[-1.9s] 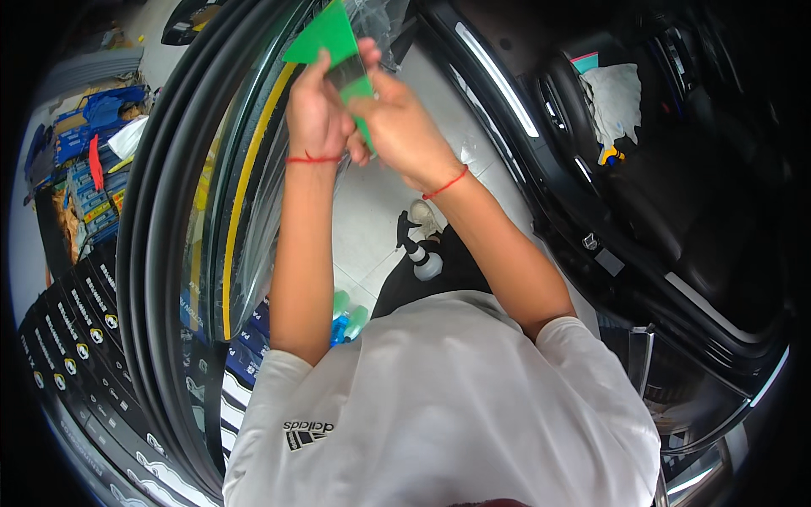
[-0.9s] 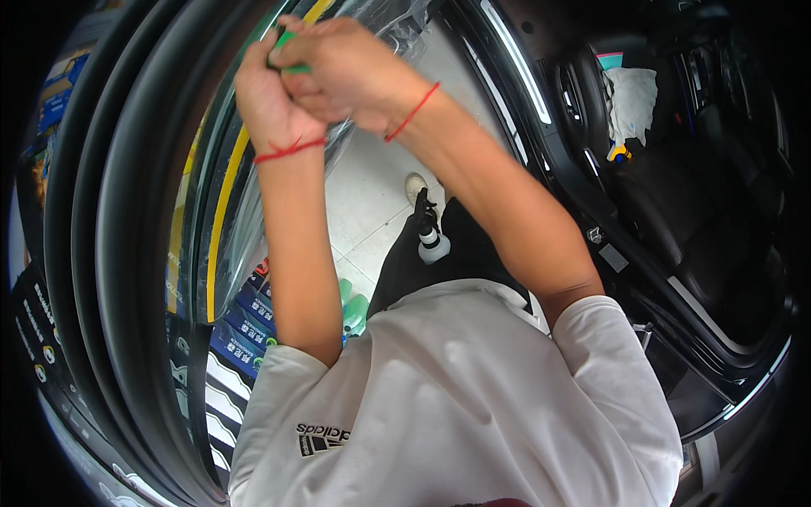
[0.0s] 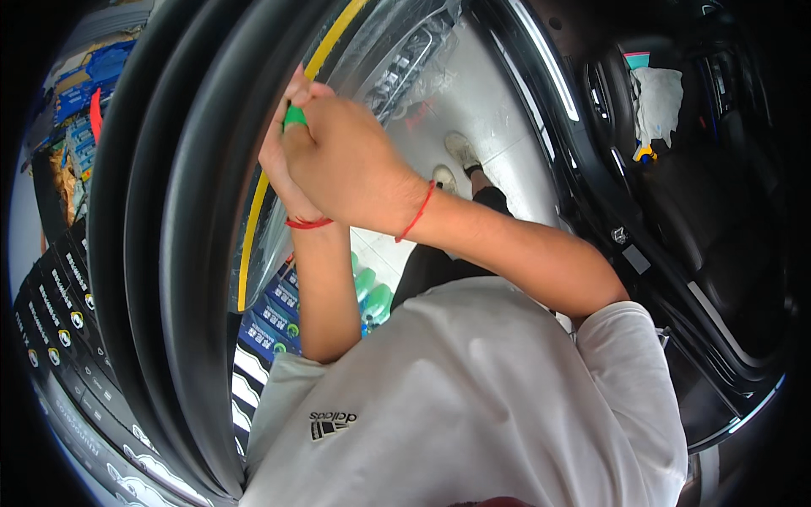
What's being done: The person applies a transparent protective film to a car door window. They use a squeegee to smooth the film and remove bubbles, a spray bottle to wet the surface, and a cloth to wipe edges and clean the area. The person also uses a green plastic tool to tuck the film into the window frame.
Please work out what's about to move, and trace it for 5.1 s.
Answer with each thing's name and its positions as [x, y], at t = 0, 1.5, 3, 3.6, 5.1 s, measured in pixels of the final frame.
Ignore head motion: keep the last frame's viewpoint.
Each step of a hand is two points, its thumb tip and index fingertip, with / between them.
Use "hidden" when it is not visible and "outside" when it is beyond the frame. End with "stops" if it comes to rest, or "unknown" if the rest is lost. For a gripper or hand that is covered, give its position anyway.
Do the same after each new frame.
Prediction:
green plastic scraper: [295, 118] [251, 150] outside [333, 31] [341, 47]
left hand: [281, 104]/[295, 69] [259, 130]/[271, 110] outside [316, 11]/[311, 22] [340, 25]/[385, 42]
right hand: [295, 129]/[301, 142] [281, 116]/[302, 101] outside [341, 47]/[344, 55] [393, 98]/[385, 113]

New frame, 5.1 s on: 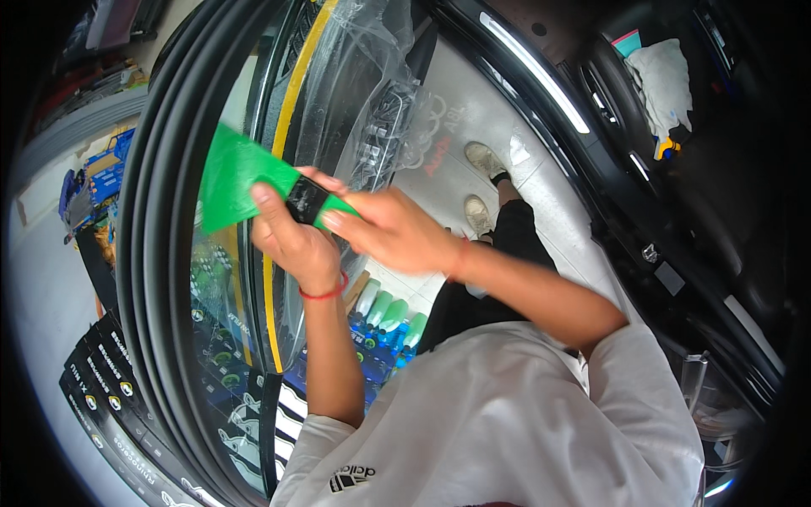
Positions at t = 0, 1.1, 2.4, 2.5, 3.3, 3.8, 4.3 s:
green plastic scraper: [269, 185] hidden [346, 7] outside [335, 205] [356, 295] [619, 186]
white spray bottle with black trigger: [476, 288] [476, 288] [476, 288] [476, 288] [476, 288] [473, 299] [512, 277]
left hand: [255, 173]/[307, 161] [268, 23]/[284, 13] [335, 7]/outside outside [261, 350]/[263, 335] [462, 296]/[436, 276] [518, 248]/[511, 237]
right hand: [324, 216]/[333, 221] [274, 54]/[268, 60] outside outside [276, 338]/[278, 330] [398, 309]/[401, 296] [622, 219]/[623, 227]

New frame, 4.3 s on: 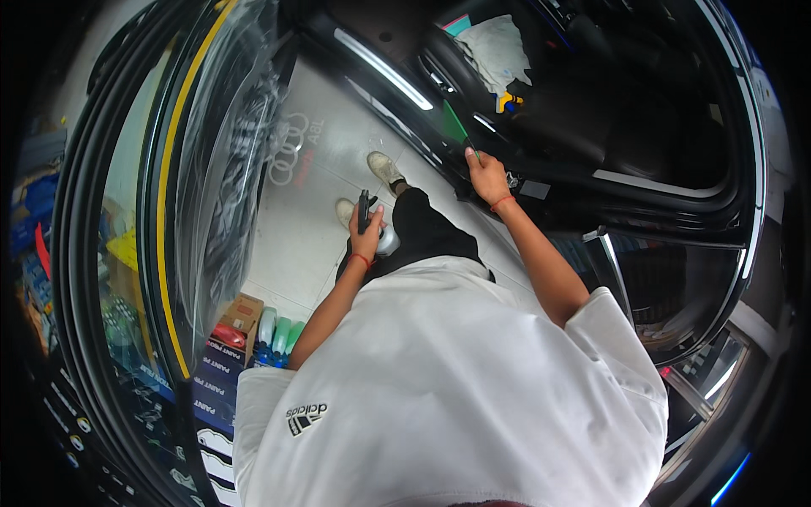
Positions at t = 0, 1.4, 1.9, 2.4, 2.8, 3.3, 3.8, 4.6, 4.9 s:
green plastic scraper: [456, 127] hidden hidden hidden [167, 354] [213, 286] [288, 232] [357, 151] [379, 124]
white spray bottle with black trigger: [380, 231] [244, 322] [247, 369] [252, 374] [254, 387] [272, 382] [276, 451] [313, 374] [291, 335]
left hand: [381, 207]/[373, 201] [194, 293]/[192, 286] [199, 341]/[196, 332] [208, 356]/[205, 350] [209, 373]/[202, 368] [229, 386]/[224, 380] [270, 455]/[256, 454] [282, 380]/[270, 375] [262, 318]/[247, 309]
right hand: [466, 151]/[472, 161] [172, 115]/[160, 114] [168, 180]/[157, 179] [157, 276]/[152, 258] [171, 345]/[176, 323] [227, 277]/[240, 254] [307, 222]/[322, 209] [383, 146]/[397, 143] [401, 129]/[410, 136]

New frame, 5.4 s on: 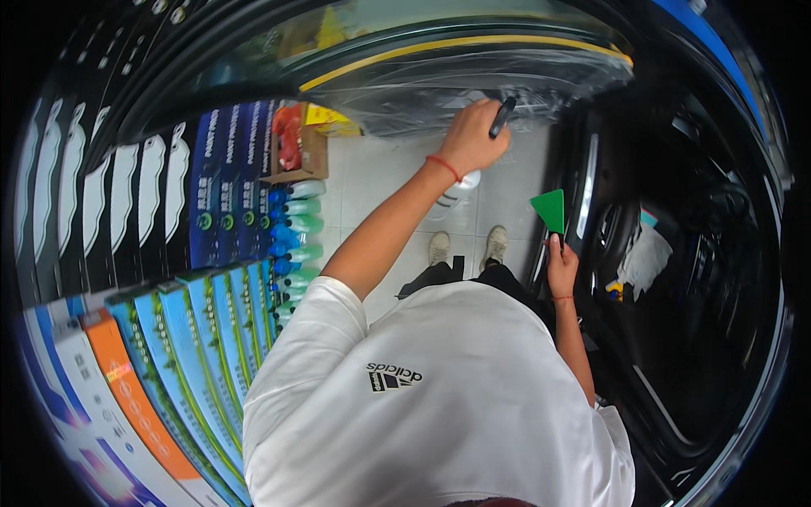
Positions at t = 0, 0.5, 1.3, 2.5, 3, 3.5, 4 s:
green plastic scraper: [551, 214] [496, 190] [562, 241] [647, 248] stops
white spray bottle with black trigger: [466, 175] [288, 286] [416, 172] [520, 198] [512, 194] [425, 201] [268, 271]
yellow squeegee: [616, 289] [616, 289] [616, 289] [605, 292] [606, 297] [564, 198] [278, 107]
left hand: [501, 127]/[492, 115] [279, 285]/[273, 270] [421, 112]/[422, 110] [512, 174]/[510, 149] [497, 173]/[493, 151] [405, 170]/[404, 158] [251, 243]/[249, 232]
right hand: [551, 236]/[544, 246] [508, 211]/[503, 221] [557, 263]/[550, 268] [619, 292]/[621, 292] [611, 304]/[616, 301] [568, 222]/[568, 215] [324, 101]/[337, 90]

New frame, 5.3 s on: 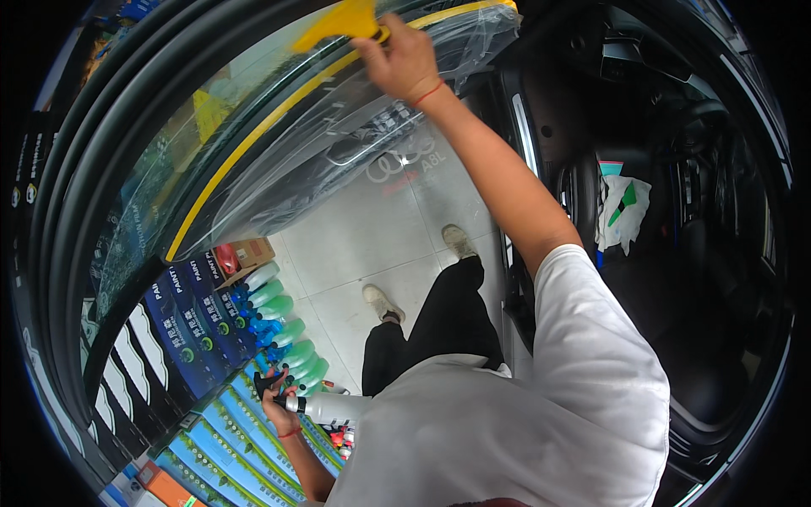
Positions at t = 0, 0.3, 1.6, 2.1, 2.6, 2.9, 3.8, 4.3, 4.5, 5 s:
white spray bottle with black trigger: [323, 407] [325, 407] [295, 412] [292, 413] [296, 395] [301, 390] [319, 367] [324, 372] [339, 373] [341, 360]
yellow squeegee: [347, 24] [462, 13] [169, 304] [161, 263] [185, 231] [144, 253] [558, 52] [421, 48] outside [465, 17]
left hand: [273, 389]/[270, 369] [277, 389]/[275, 370] [250, 398]/[250, 381] [249, 396]/[251, 380] [256, 369]/[260, 351] [258, 359]/[264, 342] [285, 328]/[295, 308] [294, 335]/[303, 315] [306, 340]/[312, 318] [307, 327]/[312, 306]
right hand: [345, 46]/[374, 37] [457, 16]/[453, 32] [190, 284]/[203, 300] [186, 254]/[195, 245] [221, 223]/[230, 203] [181, 238]/[190, 219] [563, 80]/[574, 90] [424, 68]/[416, 108] [425, 12]/[424, 51] [468, 8]/[487, 44]

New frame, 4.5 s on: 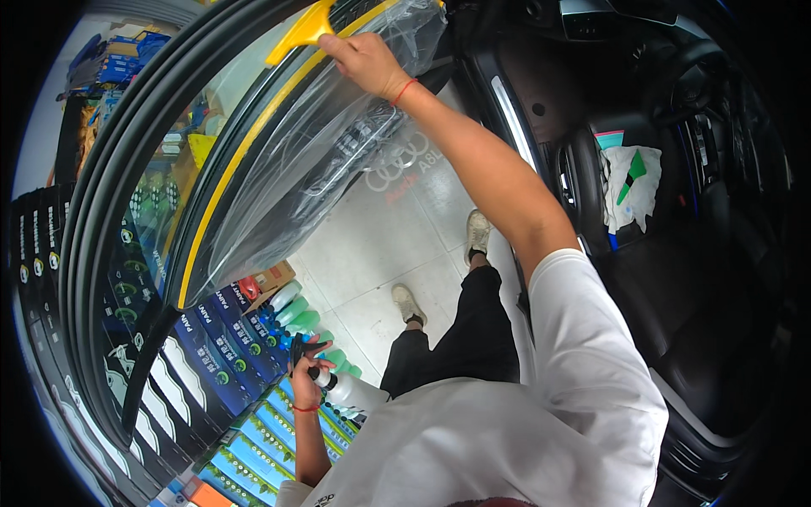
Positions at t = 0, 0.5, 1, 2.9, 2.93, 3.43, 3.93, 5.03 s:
white spray bottle with black trigger: [345, 388] [344, 376] [366, 284] [453, 218] [459, 228] [392, 337] [368, 373] [333, 361]
yellow squeegee: [305, 32] [367, 27] [481, 211] [516, 243] [518, 242] [447, 189] [421, 201] [502, 300]
clear plastic sheet with yellow tape: [304, 158] [304, 158] [304, 158] [304, 158] [304, 158] [304, 158] [309, 194] [269, 237]
left hand: [311, 361]/[316, 340] [309, 349]/[314, 329] [360, 274]/[353, 249] [457, 227]/[454, 205] [456, 236]/[453, 212] [394, 335]/[389, 308] [363, 375]/[350, 354] [327, 355]/[308, 337]
right hand: [325, 38]/[347, 73] [375, 13]/[406, 45] [475, 231]/[482, 247] [503, 263]/[503, 272] [504, 263]/[504, 273] [437, 183]/[424, 181] [412, 194]/[405, 190] [465, 309]/[463, 316]

